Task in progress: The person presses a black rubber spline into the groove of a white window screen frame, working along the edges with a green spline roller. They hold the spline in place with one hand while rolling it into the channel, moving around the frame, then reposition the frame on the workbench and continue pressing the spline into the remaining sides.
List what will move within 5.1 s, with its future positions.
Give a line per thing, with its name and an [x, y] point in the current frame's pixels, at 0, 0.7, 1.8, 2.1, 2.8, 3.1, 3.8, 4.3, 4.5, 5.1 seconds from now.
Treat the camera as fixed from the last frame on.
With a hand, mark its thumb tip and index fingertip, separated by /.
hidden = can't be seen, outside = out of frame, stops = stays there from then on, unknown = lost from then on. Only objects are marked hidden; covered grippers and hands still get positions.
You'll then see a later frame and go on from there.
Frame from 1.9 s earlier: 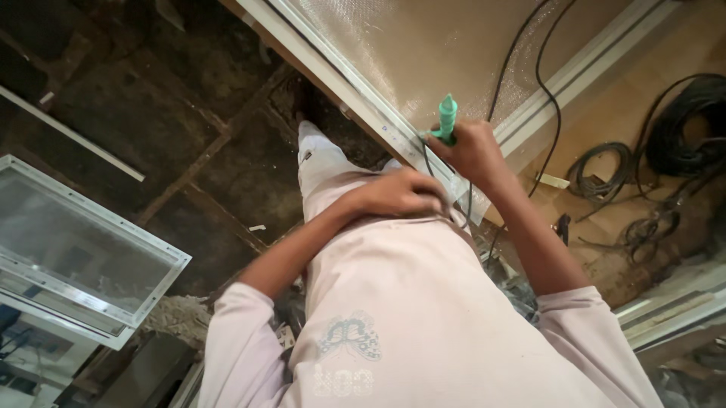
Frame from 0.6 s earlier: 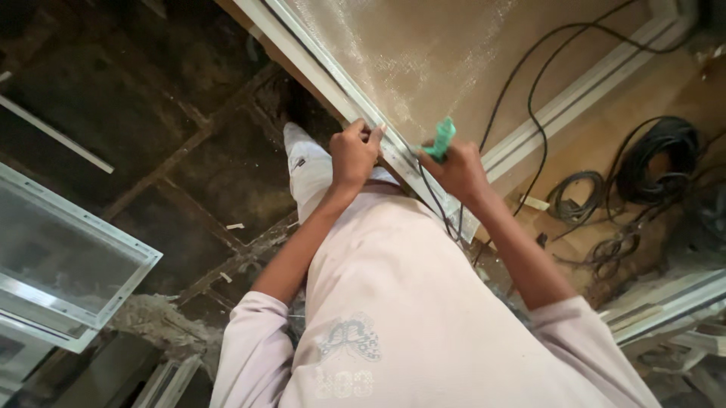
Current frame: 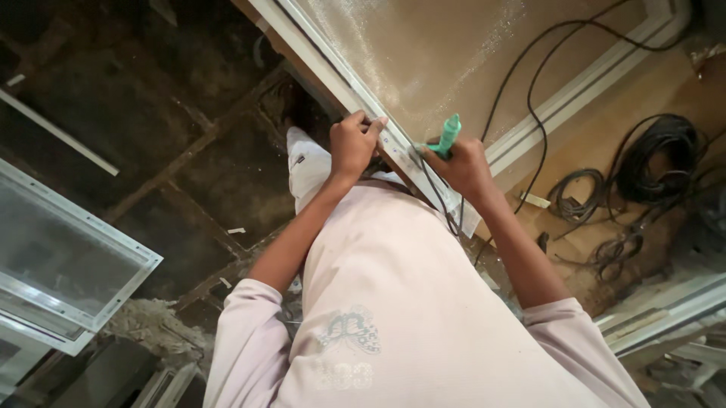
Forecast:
green spline roller: [448, 136] [393, 62] [467, 187] [434, 175] [439, 186] [426, 190] [418, 175] [403, 148] [405, 147] [409, 139]
black rubber spline: [507, 79] [507, 79] [474, 102] [473, 105] [420, 98] [432, 63] [430, 84] [433, 69] [443, 78] [443, 78]
left hand: [385, 119]/[374, 133] [361, 103]/[355, 117] [405, 192]/[409, 186] [385, 132]/[382, 126] [341, 54]/[330, 53] [326, 50]/[314, 53] [327, 49]/[317, 57] [330, 40]/[317, 39] [316, 16]/[299, 4] [365, 119]/[354, 109]
right hand: [424, 150]/[429, 144] [376, 97]/[388, 97] [441, 189]/[443, 175] [420, 184]/[426, 178] [420, 186]/[426, 177] [417, 187]/[422, 177] [404, 173]/[414, 170] [389, 150]/[398, 148] [390, 151]/[399, 148] [393, 148]/[406, 148]

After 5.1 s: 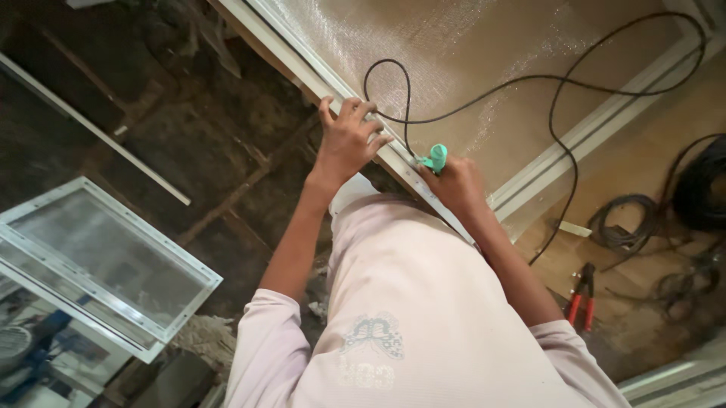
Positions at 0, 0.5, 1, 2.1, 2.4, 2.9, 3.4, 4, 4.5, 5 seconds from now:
green spline roller: [436, 159] [429, 152] [429, 151] [432, 152] [431, 152] [428, 153] [428, 152] [432, 150] [441, 156] [454, 157]
thin mesh strand: hidden hidden hidden [320, 169] [348, 170] [328, 176] [347, 205] [303, 191] [320, 214] [329, 203]
left hand: [390, 139]/[379, 130] [395, 144]/[386, 135] [351, 123]/[354, 128] [315, 169]/[307, 171] [306, 154]/[316, 158] [292, 157]/[296, 165] [323, 209]/[323, 212] [256, 184]/[266, 182] [277, 181]/[288, 187] [302, 178]/[309, 182]
right hand: [419, 168]/[432, 168] [417, 164]/[427, 160] [417, 162]/[428, 162] [420, 163]/[432, 161] [417, 164]/[431, 160] [418, 163]/[430, 156] [417, 163]/[429, 156] [421, 163]/[435, 160] [425, 164]/[438, 161] [441, 165]/[456, 172]

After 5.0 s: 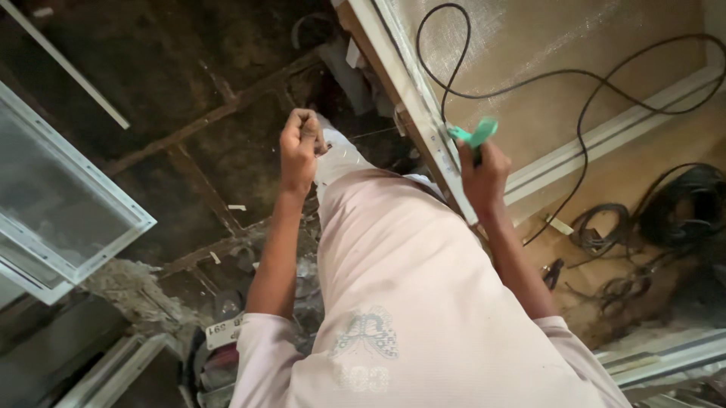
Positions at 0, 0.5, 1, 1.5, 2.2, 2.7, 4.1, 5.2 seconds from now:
green spline roller: [476, 135] [467, 152] [451, 164] [438, 157] [499, 179] [506, 184] [535, 210] [483, 140]
black rubber spline: [516, 85] [516, 85] [516, 85] [516, 85] [516, 85] [516, 85] [516, 85] [536, 104]
left hand: [311, 117]/[317, 124] [329, 121]/[329, 127] [372, 145]/[358, 142] [379, 141]/[361, 149] [377, 145]/[359, 152] [374, 147]/[354, 155] [422, 136]/[406, 134] [438, 116]/[434, 107]
right hand: [461, 139]/[474, 150] [461, 153]/[468, 145] [440, 157]/[451, 150] [422, 156]/[436, 150] [467, 178]/[476, 171] [470, 177]/[478, 166] [504, 198]/[501, 191] [455, 152]/[462, 143]

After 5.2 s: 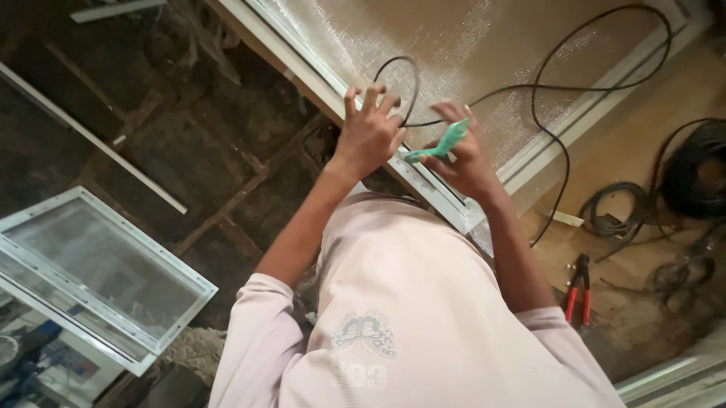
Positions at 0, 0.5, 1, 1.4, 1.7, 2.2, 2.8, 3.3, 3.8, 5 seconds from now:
green spline roller: [445, 143] [670, 201] [543, 159] [462, 132] [545, 97] [430, 126] [420, 167] [417, 161] [413, 164] [396, 144]
black rubber spline: [482, 97] [471, 37] outside outside outside outside [318, 8] [326, 12] [326, 13] [328, 17]
right hand: [422, 160]/[427, 150] [635, 187]/[637, 172] unknown

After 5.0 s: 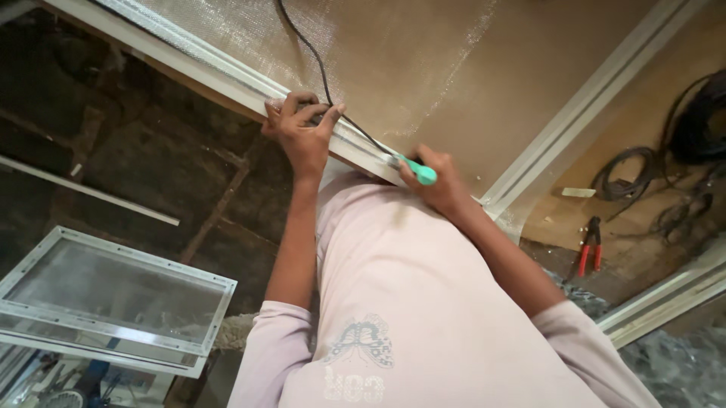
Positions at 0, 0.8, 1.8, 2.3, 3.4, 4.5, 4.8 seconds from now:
green spline roller: [416, 170] [494, 219] [481, 195] [516, 195] [517, 201] [470, 212] [532, 226]
black rubber spline: [311, 48] [308, 47] [313, 53] [326, 73] [328, 86] stops
left hand: [342, 110]/[330, 114] [340, 107]/[327, 110] [346, 128]/[326, 118] [421, 181]/[413, 177] [441, 229]/[442, 222] [413, 216]/[404, 208] [379, 146]/[364, 145]
right hand: [402, 164]/[415, 165] [479, 214]/[488, 211] [453, 185]/[459, 182] [482, 179]/[482, 174] [486, 183]/[486, 181] [458, 204]/[465, 196] [500, 201]/[507, 196]

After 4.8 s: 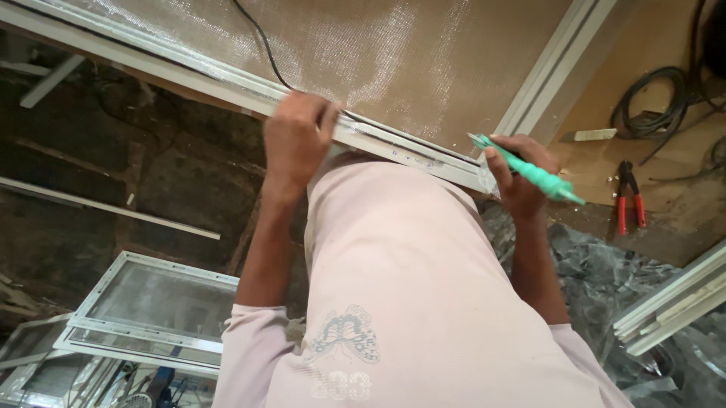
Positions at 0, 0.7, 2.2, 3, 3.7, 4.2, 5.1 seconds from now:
green spline roller: [526, 170] [413, 133] [483, 85] [374, 69] [333, 57] [353, 71] [307, 44]
black rubber spline: [269, 52] [268, 51] [340, 35] outside stops
left hand: [341, 110]/[329, 113] [334, 84]/[319, 87] [393, 145]/[384, 146] [297, 97]/[295, 108] [289, 98]/[295, 111] [260, 87]/[267, 93] [236, 75]/[243, 81]
right hand: [486, 148]/[493, 141] [394, 140]/[394, 124] [418, 109]/[418, 98] [360, 105]/[365, 97] [328, 96]/[336, 86] [336, 101]/[338, 91] [294, 82]/[300, 71]

